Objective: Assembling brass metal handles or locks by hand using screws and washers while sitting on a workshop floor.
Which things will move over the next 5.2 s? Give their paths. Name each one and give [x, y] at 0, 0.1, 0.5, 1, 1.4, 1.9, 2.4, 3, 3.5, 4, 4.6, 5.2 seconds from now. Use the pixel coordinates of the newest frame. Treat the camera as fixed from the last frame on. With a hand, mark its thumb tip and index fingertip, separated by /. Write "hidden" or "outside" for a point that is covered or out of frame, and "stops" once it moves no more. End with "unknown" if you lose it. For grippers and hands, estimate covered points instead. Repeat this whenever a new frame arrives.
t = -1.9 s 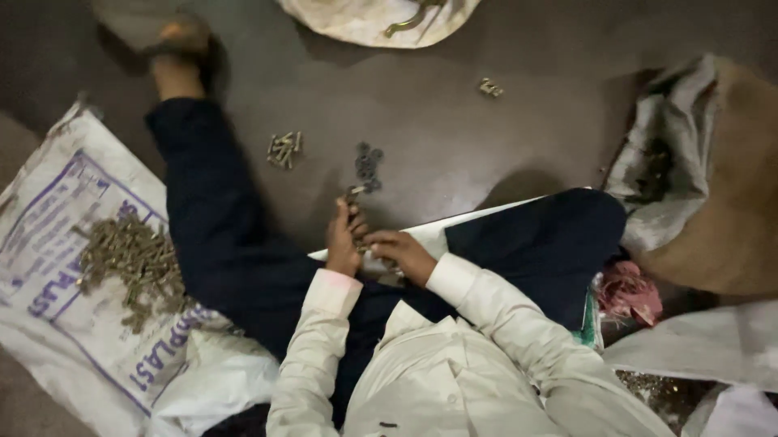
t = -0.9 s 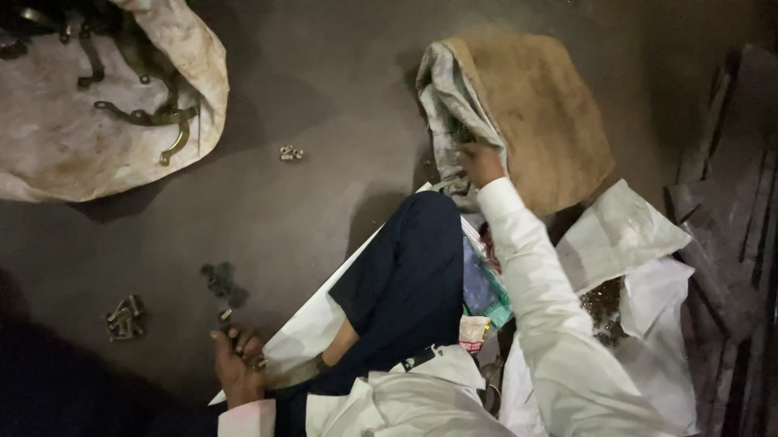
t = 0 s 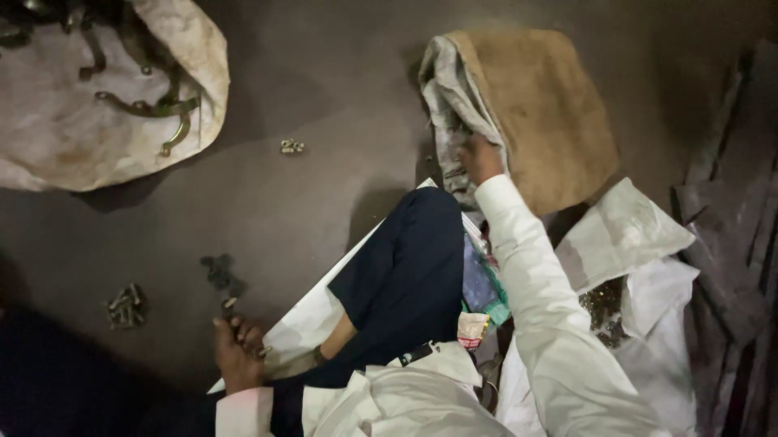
curved brass clamp half with two bolts: [247, 333] [247, 334] [250, 334] [274, 316] [270, 326] [258, 330] [278, 336] [268, 325] [267, 324] [251, 324] [248, 328] [255, 326]
flat brass strip with hooked ends: hidden hidden hidden [282, 272] [273, 280] [238, 317] [281, 338] [264, 323] [265, 323] [241, 325] [244, 330] [253, 327]
curved brass clamp half: [180, 132] [180, 132] [180, 132] [180, 132] [180, 132] [180, 132] [180, 132] [180, 132] [180, 132] [180, 132] [180, 132] [203, 146]
left hand: [214, 322]/[236, 323] [213, 323]/[229, 313] [217, 320]/[238, 323] [250, 306]/[266, 290] [247, 305]/[266, 293] [220, 317]/[243, 311] [259, 306]/[281, 300] [246, 307]/[263, 301] [246, 305]/[266, 303] [226, 315]/[246, 308] [220, 320]/[239, 314] [226, 316]/[243, 306]
right hand: [455, 155]/[460, 142] [467, 146]/[471, 135] [462, 140]/[465, 142] [284, 277]/[282, 275] [287, 283]/[289, 283] [288, 348]/[291, 353] [295, 283]/[293, 287] [286, 290]/[277, 284] [284, 291]/[282, 270] [270, 354]/[262, 353] [266, 313]/[266, 305] [204, 143]/[205, 144]

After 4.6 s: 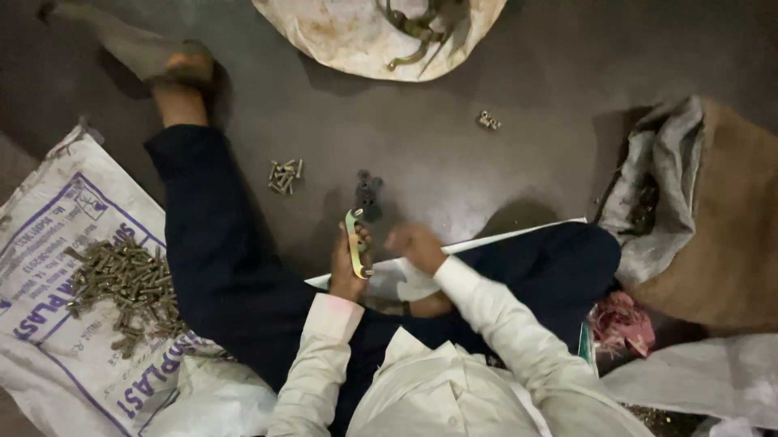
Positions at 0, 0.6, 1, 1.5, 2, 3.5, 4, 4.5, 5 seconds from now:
curved brass clamp half with two bolts: [357, 245] [364, 246] [364, 246] [372, 254] [365, 242] [363, 242] [382, 258] [378, 244] [371, 242]
flat brass strip with hooked ends: [354, 244] [362, 247] [364, 246] [374, 252] [377, 240] [383, 240] [388, 255] [380, 242] [375, 240]
curved brass clamp half: [412, 56] [412, 74] [394, 217] [396, 251] [397, 241] [402, 240] [397, 252] [384, 239] [371, 229]
left hand: [341, 225]/[357, 229] [348, 225]/[362, 225] [350, 224]/[368, 231] [365, 225]/[381, 221] [355, 221]/[379, 218] [343, 230]/[375, 215] [375, 232]/[398, 236] [371, 240]/[387, 235] [376, 244]/[376, 225]
right hand: [386, 241]/[386, 235] [416, 73]/[414, 74] [405, 227]/[400, 227] [400, 241]/[389, 243] [401, 237]/[397, 230] [403, 245]/[396, 229] [396, 285]/[388, 227] [474, 147]/[482, 150] [473, 157]/[476, 154]

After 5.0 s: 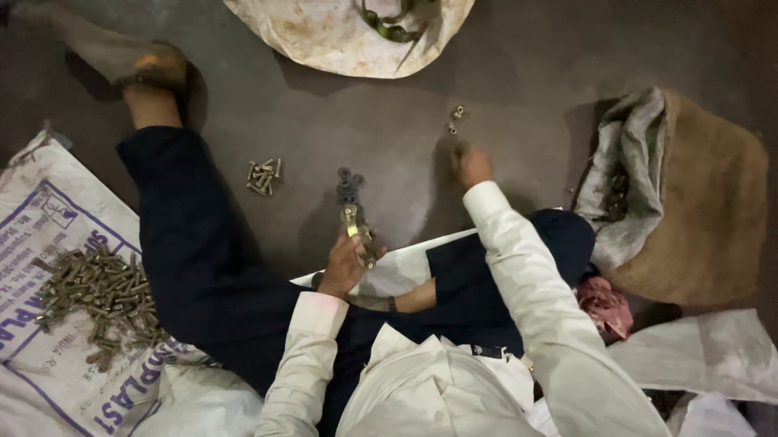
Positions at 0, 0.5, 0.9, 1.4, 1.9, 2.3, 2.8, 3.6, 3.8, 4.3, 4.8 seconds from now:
curved brass clamp half: [353, 223] [367, 227] [373, 232] [374, 235] [377, 234] [369, 230] [374, 233] [376, 233] [374, 233] [374, 229] [366, 226]
small brass nut: hidden [427, 230] [381, 229] [386, 223] [392, 216] [396, 211] [396, 211] [396, 211] [396, 211] [396, 211] hidden
small brass nut: hidden hidden hidden hidden hidden [417, 218] [386, 226] [380, 223] [372, 219] [375, 219] [360, 212]
left hand: [359, 238]/[359, 219] [384, 242]/[358, 211] [389, 245]/[362, 214] [391, 248]/[364, 214] [391, 249]/[364, 215] [383, 245]/[358, 212] [387, 248]/[363, 214] [388, 249]/[366, 215] [387, 251]/[365, 214] [388, 246]/[363, 213] [384, 243]/[358, 213]
right hand: [455, 149]/[458, 146] [423, 216]/[429, 214] [382, 229]/[379, 219] [378, 233]/[376, 223] [375, 242]/[380, 219] [424, 216]/[422, 203] [387, 231]/[386, 217] [376, 251]/[381, 218] [376, 259]/[380, 222] [378, 231]/[385, 220] [378, 214]/[383, 205]

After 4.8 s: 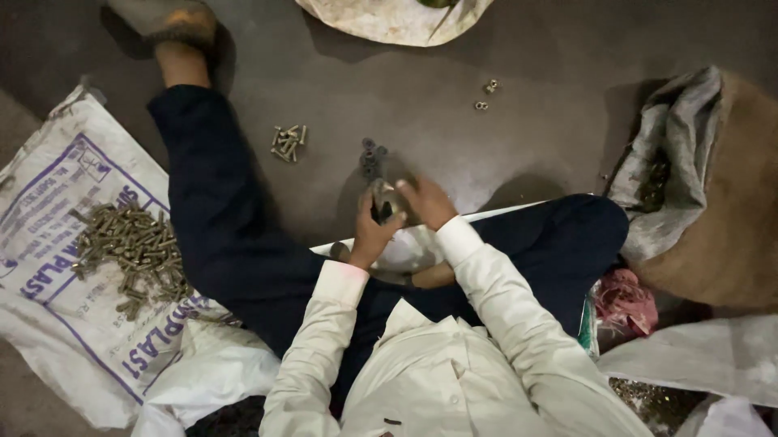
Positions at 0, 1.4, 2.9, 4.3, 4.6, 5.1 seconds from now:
curved brass clamp half with two bolts: [378, 204] [368, 196] [359, 194] [469, 187] hidden hidden
flat brass strip with hooked ends: [382, 202] [372, 193] [363, 191] [469, 185] hidden hidden
curved brass clamp half: [387, 198] [375, 195] [369, 192] [466, 183] hidden hidden
small brass nut: [381, 183] [367, 173] [355, 174] hidden hidden hidden
left hand: [404, 215]/[379, 184] [390, 205]/[370, 178] [383, 201]/[363, 176] [428, 226]/[438, 221] [444, 237]/[447, 222] [425, 221]/[421, 205]
right hand: [399, 186]/[404, 178] [391, 242]/[396, 222] [384, 232]/[384, 220] [465, 189]/[469, 181] [389, 268]/[373, 227] [423, 154]/[419, 145]

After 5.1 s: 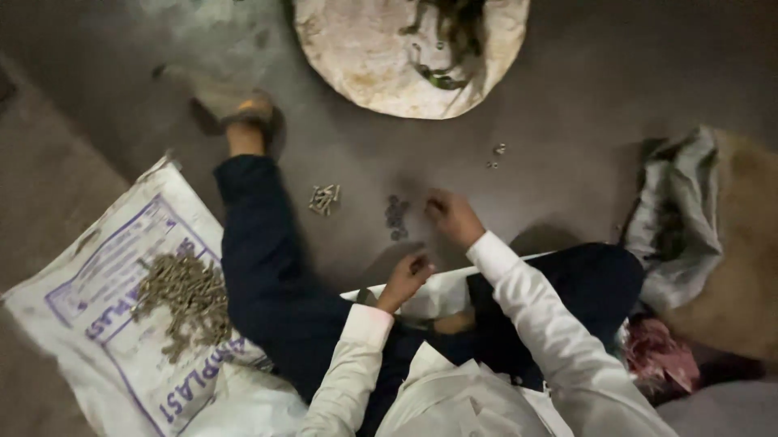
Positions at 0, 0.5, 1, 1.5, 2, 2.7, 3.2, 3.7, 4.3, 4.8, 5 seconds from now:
curved brass clamp half: [442, 81] [430, 60] [412, 91] [365, 226] [388, 225] [364, 218] [389, 222] [368, 213] [359, 203] [353, 219] [350, 218]
brass bolt: hidden hidden hidden hidden hidden [404, 217] [412, 223] [396, 243] [388, 252] [388, 259] [388, 263]
brass bolt: hidden hidden hidden hidden hidden [410, 213] hidden hidden hidden [370, 223] [372, 222]
bunch of black washers: hidden hidden hidden hidden hidden hidden hidden hidden [387, 194] [380, 191] [417, 199]
left hand: [434, 268]/[431, 254] [426, 261]/[425, 251] [422, 251]/[417, 237] [416, 254]/[413, 247] [425, 272]/[418, 251] [399, 242]/[402, 239] [403, 245]/[403, 251] [381, 237]/[378, 230] [374, 235]/[374, 230] [367, 244]/[361, 221] [366, 240]/[366, 220]
right hand: [427, 205]/[424, 197] [435, 98]/[433, 81] [439, 139]/[437, 124] [400, 226]/[399, 217] [335, 197]/[322, 182] [414, 215]/[412, 214] [413, 226]/[417, 224] [396, 249]/[402, 243] [386, 261]/[393, 250] [394, 211]/[371, 185] [417, 210]/[408, 197]

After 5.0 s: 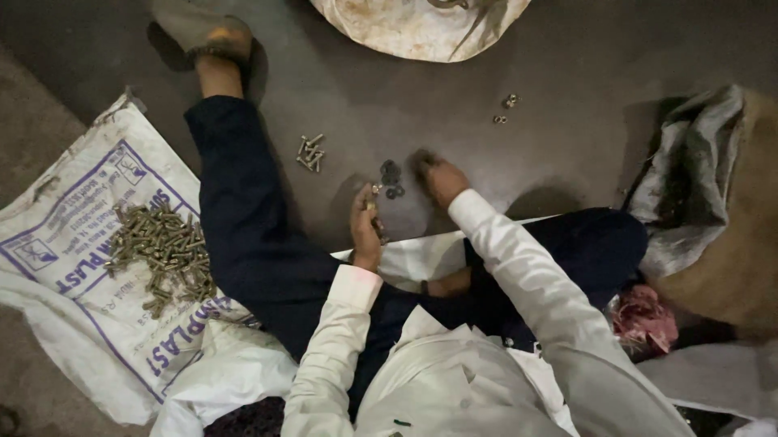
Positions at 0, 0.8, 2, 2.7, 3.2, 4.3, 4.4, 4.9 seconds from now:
curved brass clamp half: [373, 214] [370, 219] [383, 227] [385, 229] [389, 243] [375, 228] stops
brass bolt: [393, 236] [391, 246] [392, 258] [393, 258] [391, 271] [383, 258] [384, 250] [380, 250]
brass bolt: [376, 189] [385, 192] [400, 202] [401, 203] [409, 215] [377, 195] stops
bunch of black washers: [424, 164] [433, 187] [425, 205] [421, 216] [407, 213] hidden hidden hidden
left hand: [368, 210]/[368, 187] [377, 205]/[374, 197] [380, 204]/[395, 203] [380, 205]/[394, 202] [389, 211]/[402, 218] [359, 203]/[372, 212] [357, 203]/[371, 216] [357, 204]/[372, 207]
right hand: [422, 176]/[413, 161] [448, 182]/[435, 177] [423, 206]/[423, 204] [423, 211]/[418, 205] [408, 218]/[407, 202] [383, 263]/[377, 242] [389, 256]/[381, 238] [616, 154]/[604, 157]

